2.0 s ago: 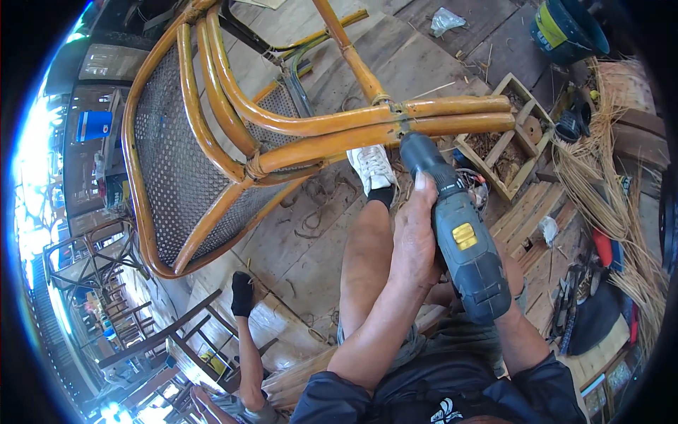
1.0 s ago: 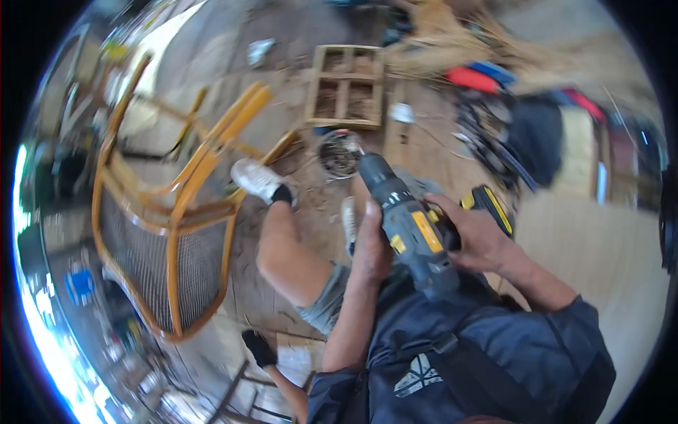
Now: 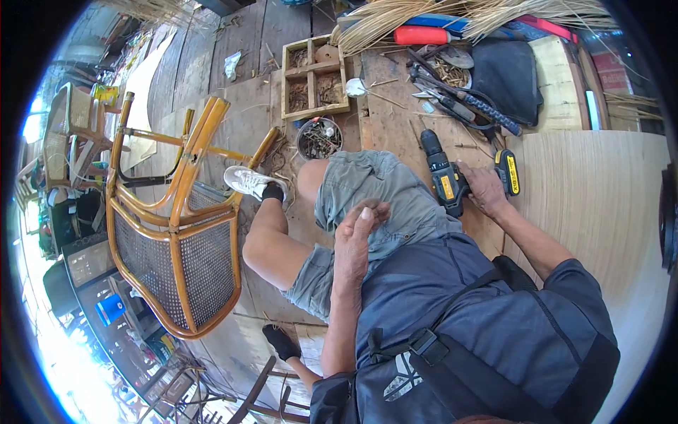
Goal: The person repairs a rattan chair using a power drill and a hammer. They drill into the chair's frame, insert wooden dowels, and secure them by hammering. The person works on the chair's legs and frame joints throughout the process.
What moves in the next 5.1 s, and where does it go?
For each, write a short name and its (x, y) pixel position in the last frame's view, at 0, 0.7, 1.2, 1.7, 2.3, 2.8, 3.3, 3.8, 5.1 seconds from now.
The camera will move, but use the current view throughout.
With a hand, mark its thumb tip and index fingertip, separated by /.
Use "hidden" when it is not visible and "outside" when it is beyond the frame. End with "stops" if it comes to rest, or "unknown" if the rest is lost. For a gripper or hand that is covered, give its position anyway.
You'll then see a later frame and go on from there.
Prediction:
cordless power drill: (447, 180) (440, 168) stops
rattan chair with cane mesh: (178, 212) (178, 212) (178, 212) (177, 233) (182, 233) (185, 226) (182, 224) (183, 229) (190, 246)
left hand: (364, 210)/(375, 202) (344, 215)/(356, 202) (229, 236)/(235, 224) (156, 226)/(160, 242) (158, 224)/(163, 240) (160, 220)/(163, 230) (140, 295)/(143, 304) (154, 307)/(168, 315) (208, 334)/(222, 335)
right hand: (472, 192)/(461, 159) (464, 173)/(456, 147) (363, 184)/(351, 160) (366, 183)/(355, 157) (371, 181)/(358, 155) (368, 177)/(356, 150) (298, 132)/(292, 112) (220, 134)/(203, 117) (190, 256)/(201, 239)

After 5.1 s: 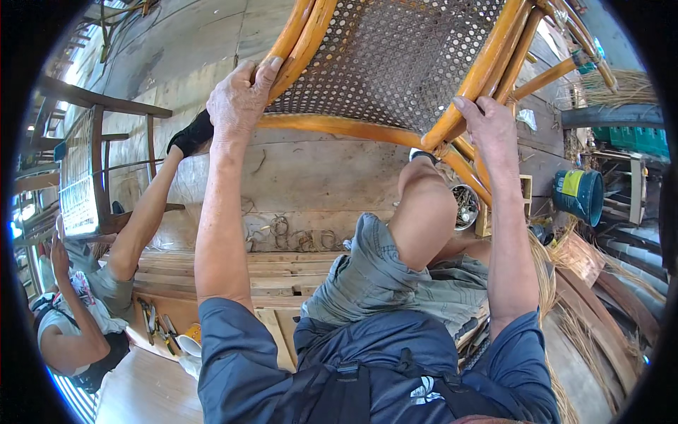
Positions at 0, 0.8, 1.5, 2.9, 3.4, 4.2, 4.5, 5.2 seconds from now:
rattan chair with cane mesh: (445, 79) (446, 81) (446, 80) (473, 67) (452, 71) (443, 93) (506, 107) (512, 99)
left hand: (280, 60)/(260, 77) (284, 58)/(259, 75) (285, 56)/(260, 72) (261, 87)/(245, 106) (256, 111)/(252, 123) (298, 184)/(290, 170) (459, 58)/outside (502, 61)/(493, 17)
right hand: (458, 98)/(467, 119) (457, 95)/(467, 119) (458, 96)/(470, 119) (487, 146)/(493, 150) (456, 196)/(464, 181) (476, 175)/(485, 166) (502, 134)/(508, 131) (485, 99)/(494, 110)

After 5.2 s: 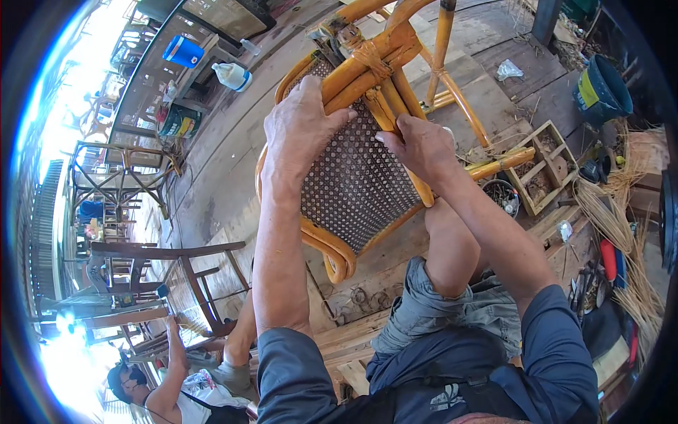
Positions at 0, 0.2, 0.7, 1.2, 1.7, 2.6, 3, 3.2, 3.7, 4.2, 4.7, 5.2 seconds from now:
rattan chair with cane mesh: (376, 132) (374, 135) (374, 133) (381, 145) (389, 147) (397, 152) (412, 172) (417, 173) (412, 176) (411, 162) (423, 180) (430, 185)
left hand: (349, 113)/(318, 93) (353, 112)/(320, 99) (355, 111)/(321, 98) (368, 86)/(353, 86) (379, 80)/(372, 78) (395, 125)/(392, 114) (400, 159)/(394, 130) (409, 173)/(402, 137) (389, 142)/(399, 139) (372, 173)/(369, 155) (396, 188)/(389, 176) (405, 193)/(396, 182)
right hand: (382, 137)/(403, 133) (382, 138)/(402, 136) (383, 138)/(403, 132) (383, 138)/(407, 136) (387, 134)/(409, 129) (409, 171)/(427, 163) (453, 198)/(460, 188) (482, 207)/(483, 195) (483, 203)/(483, 195) (549, 289)/(551, 282) (551, 323)/(552, 319) (558, 319)/(559, 315)

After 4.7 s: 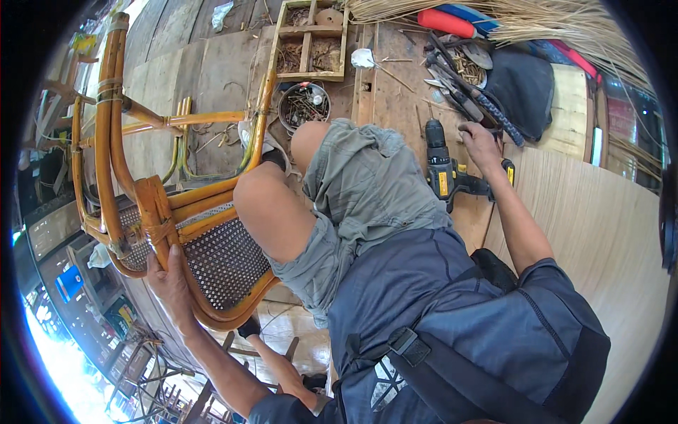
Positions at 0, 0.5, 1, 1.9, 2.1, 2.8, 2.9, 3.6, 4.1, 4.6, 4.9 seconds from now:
large metal nail punch: hidden hidden hidden hidden hidden hidden hidden hidden hidden (290, 143) (346, 173)
left hand: (172, 248)/(168, 241) (177, 244)/(173, 240) (177, 243)/(169, 237) (175, 243)/(167, 239) (168, 250)/(156, 249) (171, 249)/(153, 254) (171, 249)/(156, 253) (178, 273)/(166, 281) (184, 281)/(168, 289) (309, 149)/(307, 139) (341, 169)/(344, 167)
right hand: (464, 132)/(462, 126) (462, 123)/(461, 118) (414, 114)/(413, 116) (442, 67)/(445, 67) (419, 45)/(421, 44) (425, 51)/(424, 47) (426, 49)/(425, 45) (306, 123)/(312, 124) (307, 124)/(315, 129) (344, 156)/(336, 149) (385, 160)/(379, 149)

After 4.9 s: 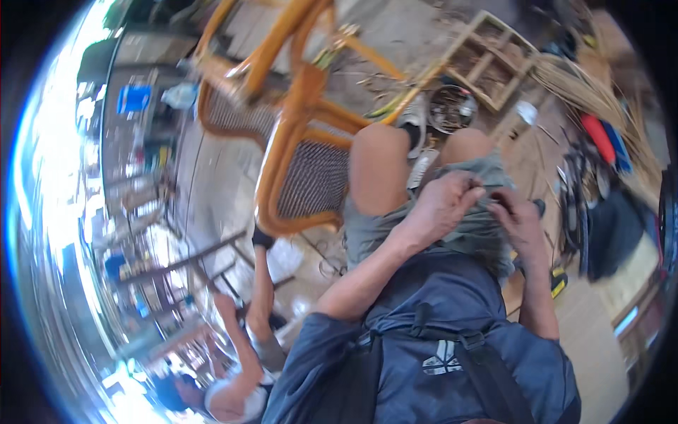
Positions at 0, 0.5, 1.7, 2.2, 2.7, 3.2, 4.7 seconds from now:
rattan chair with cane mesh: (302, 117) (302, 117) (312, 127) (330, 136) (356, 167) (353, 165) (357, 161)
hammer with wrapped handle: (583, 212) (586, 187) (490, 178) (493, 175) hidden hidden hidden
large metal nail punch: (474, 191) (238, 146) (246, 130) (272, 164) (301, 252) (288, 239) (303, 228)
left hand: (474, 186)/(473, 185) (238, 138)/(248, 136) (261, 124)/(266, 118) (293, 157)/(293, 157) (332, 221)/(309, 207) (318, 215)/(309, 202) (332, 199)/(317, 187)
right hand: (498, 203)/(498, 191) (584, 200)/(589, 197) (484, 182)/(489, 191) (488, 179)/(494, 190) (496, 171)/(498, 185) (506, 174)/(507, 185) (499, 169)/(499, 177)

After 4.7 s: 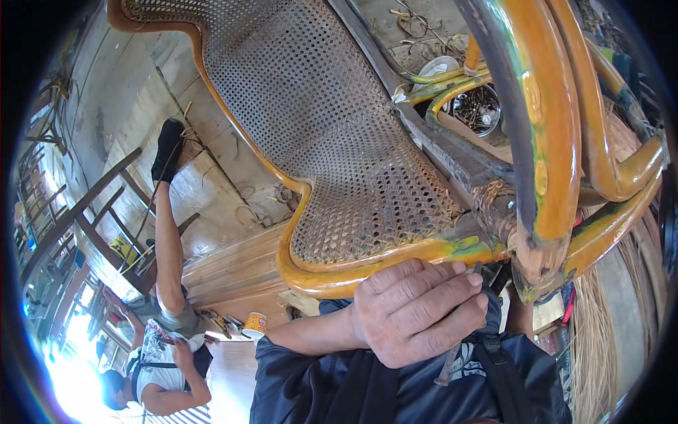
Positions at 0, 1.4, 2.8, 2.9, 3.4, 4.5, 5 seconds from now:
rattan chair with cane mesh: (434, 170) (441, 174) (463, 168) (472, 178) (464, 171) (481, 166) (481, 166)
hammer with wrapped handle: hidden hidden (509, 237) (509, 235) (508, 237) (585, 372) outside
large metal nail punch: (449, 363) (430, 368) (501, 71) (521, 82) (502, 98) (533, 96) (536, 107)
left hand: (471, 301)/(479, 297) (471, 291)/(469, 293) (517, 135)/(487, 105) (535, 145)/(499, 111) (533, 126)/(473, 92) (521, 145)/(504, 119) (529, 163)/(515, 134)
right hand: (520, 227)/(512, 227) (523, 224)/(514, 226) (507, 228)/(504, 237) (506, 225)/(503, 234) (509, 226)/(502, 235) (573, 391)/(577, 352) unknown

